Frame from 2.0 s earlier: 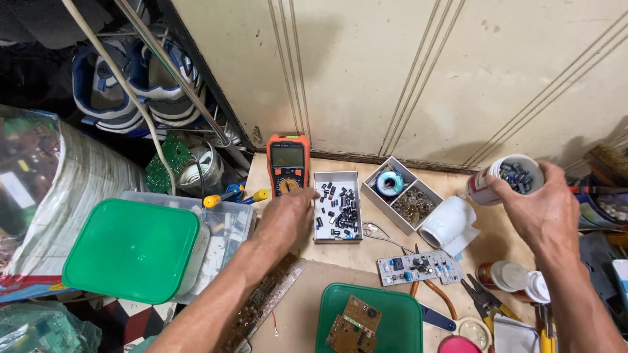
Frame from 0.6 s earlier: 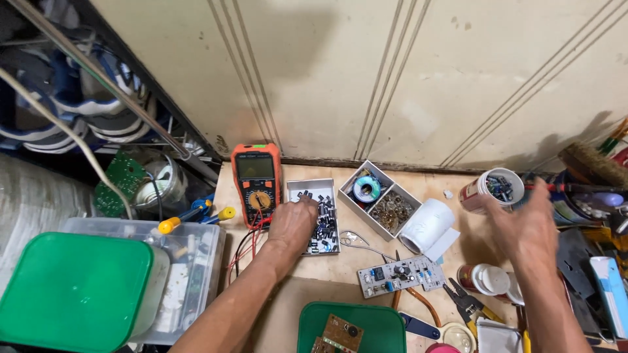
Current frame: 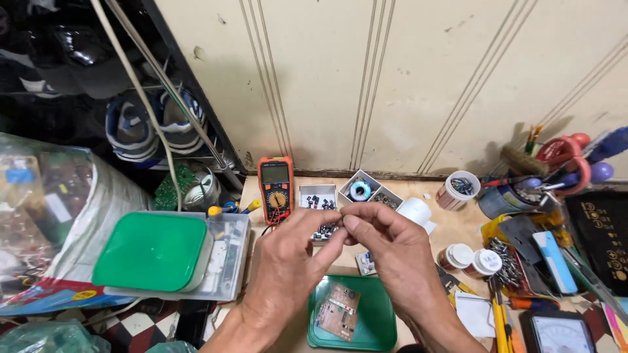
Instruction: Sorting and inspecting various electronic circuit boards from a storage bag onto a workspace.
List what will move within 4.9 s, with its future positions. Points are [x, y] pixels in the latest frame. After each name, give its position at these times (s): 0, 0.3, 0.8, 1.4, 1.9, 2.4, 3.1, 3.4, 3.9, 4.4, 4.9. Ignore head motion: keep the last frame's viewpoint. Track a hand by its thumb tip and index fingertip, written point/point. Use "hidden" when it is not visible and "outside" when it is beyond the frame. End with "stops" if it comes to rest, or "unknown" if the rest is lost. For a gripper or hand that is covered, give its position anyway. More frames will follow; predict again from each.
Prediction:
small black capacitor: [341, 221] [348, 238] [331, 247] [324, 246] [324, 247] [322, 248] [334, 238] [359, 232] [395, 233] [384, 233] [383, 232]
left hand: [339, 238]/[337, 215] [334, 252]/[341, 233] [318, 263]/[324, 253] [310, 263]/[316, 252] [309, 264]/[315, 254] [308, 265]/[314, 254] [306, 268]/[309, 250] [308, 291]/[308, 284] [312, 309]/[308, 294] [356, 340]/[318, 291] [353, 338]/[321, 294]
right hand: [352, 225]/[343, 215] [361, 239]/[350, 226] [346, 240]/[332, 239] [339, 244]/[330, 237] [339, 246]/[330, 239] [336, 246]/[328, 240] [342, 241]/[341, 233] [370, 232]/[374, 232] [406, 233]/[402, 226] [395, 235]/[388, 224] [393, 233]/[388, 222]

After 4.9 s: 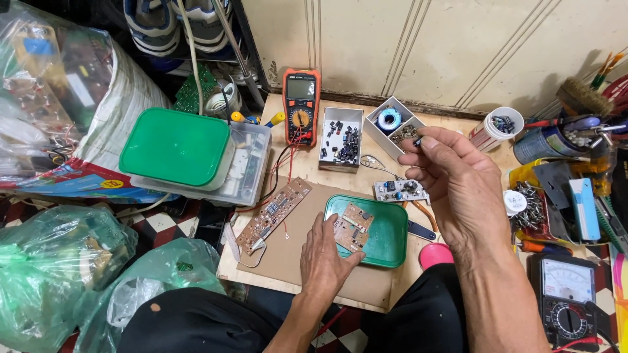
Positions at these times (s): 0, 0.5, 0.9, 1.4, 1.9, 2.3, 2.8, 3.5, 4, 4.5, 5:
small brown circuit board with green back: [352, 227] [347, 222] [347, 204] [343, 207] [351, 210] [351, 212] stops
left hand: [361, 258]/[333, 217] [358, 249]/[329, 213] [363, 237]/[323, 195] [361, 240]/[321, 194] [336, 223]/[327, 203] [338, 224]/[338, 211] [341, 224]/[347, 215] stops
right hand: [430, 143]/[424, 133] [432, 145]/[425, 135] [397, 175]/[392, 178] [378, 192]/[370, 193] [379, 190]/[373, 192] [377, 190]/[370, 193] stops

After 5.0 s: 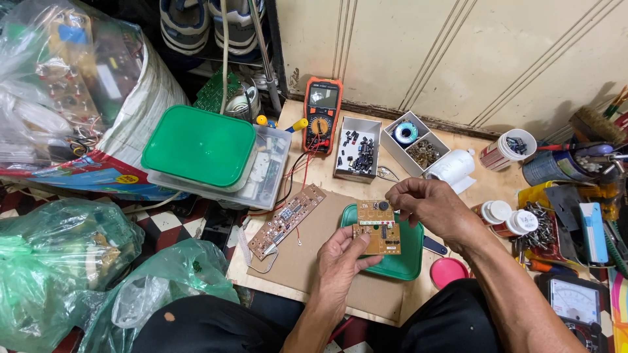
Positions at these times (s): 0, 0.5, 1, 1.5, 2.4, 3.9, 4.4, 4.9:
small brown circuit board with green back: [377, 227] [378, 227] [377, 227] [363, 220] [365, 216] stops
left hand: [366, 237]/[369, 229] [367, 238]/[370, 229] [367, 238]/[370, 230] [354, 235]/[355, 221] [361, 246]/[345, 214] [363, 248]/[349, 215] [361, 245]/[358, 221] [359, 239]/[356, 222]
right hand: [397, 204]/[390, 206] [397, 205]/[390, 206] [395, 204]/[389, 207] [395, 204]/[387, 206] [399, 205]/[386, 191] [399, 203]/[388, 193] [400, 204]/[384, 198] [394, 197]/[384, 197]

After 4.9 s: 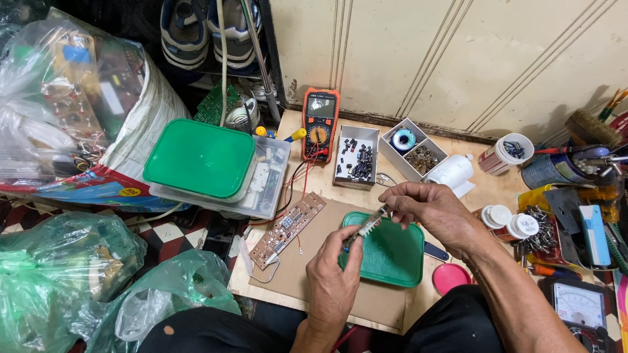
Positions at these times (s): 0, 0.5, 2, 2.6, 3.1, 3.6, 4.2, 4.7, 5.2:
small black capacitor: hidden hidden [385, 202] [390, 198] [388, 198] [388, 205] [388, 204] [383, 209] [366, 222]
left hand: [359, 246]/[355, 229] [364, 245]/[367, 235] [357, 244]/[361, 235] [353, 242]/[356, 235] [354, 243]/[356, 233] [355, 243]/[355, 233] [354, 243]/[356, 234] [355, 242]/[356, 233] [358, 242]/[362, 233]
right hand: [392, 204]/[382, 204] [392, 206]/[385, 208] [396, 199]/[389, 196] [403, 195]/[391, 187] [402, 197]/[391, 189] [400, 204]/[388, 192] [399, 203]/[390, 190] [391, 208]/[385, 206] [374, 225]/[367, 229]

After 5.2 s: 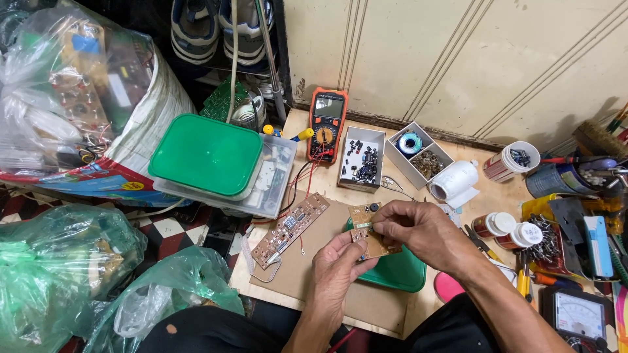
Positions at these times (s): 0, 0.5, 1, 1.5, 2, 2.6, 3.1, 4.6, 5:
left hand: [362, 244]/[366, 235] [362, 244]/[369, 235] [362, 245]/[369, 235] [362, 244]/[368, 236] [365, 245]/[366, 232] [360, 252]/[356, 237] [354, 229]/[362, 220] [324, 137]/[320, 132] [324, 137]/[319, 131]
right hand: [379, 228]/[372, 231] [377, 226]/[371, 230] [374, 229]/[367, 229] [374, 231]/[368, 229] [375, 230]/[373, 232] [386, 222]/[378, 222] [375, 233]/[365, 230] [387, 214]/[387, 213] [388, 216]/[386, 214]

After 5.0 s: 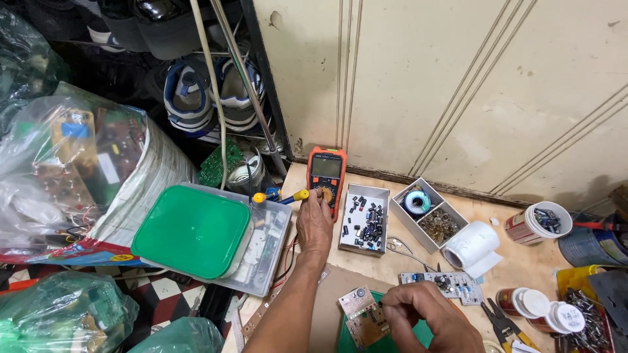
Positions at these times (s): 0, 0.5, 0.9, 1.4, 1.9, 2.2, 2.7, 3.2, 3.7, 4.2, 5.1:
small black capacitor: hidden hidden hidden hidden hidden hidden hidden [379, 312] [357, 321] [359, 318] [371, 320]
red and black test leads: [287, 262] [287, 262] [287, 262] [287, 262] [287, 262] [287, 262] [287, 262] [287, 262] [293, 262] [281, 274] [298, 245]
left hand: [326, 202]/[321, 196] [326, 203]/[322, 196] [326, 197]/[321, 200] [324, 197]/[324, 203] [337, 211]/[307, 197] [339, 215]/[303, 188] [336, 232]/[306, 207] [308, 314]/[295, 288] [247, 301]/[231, 287] [241, 317]/[246, 312] [247, 298]/[243, 290]
right hand: [388, 316]/[385, 315] [387, 314]/[383, 314] [386, 315]/[382, 314] [384, 317]/[380, 315] [381, 315]/[380, 318] [375, 327]/[383, 327] [384, 311]/[379, 312] [389, 325]/[384, 313] [368, 331]/[364, 319] [369, 329]/[364, 316] [383, 331]/[379, 325]

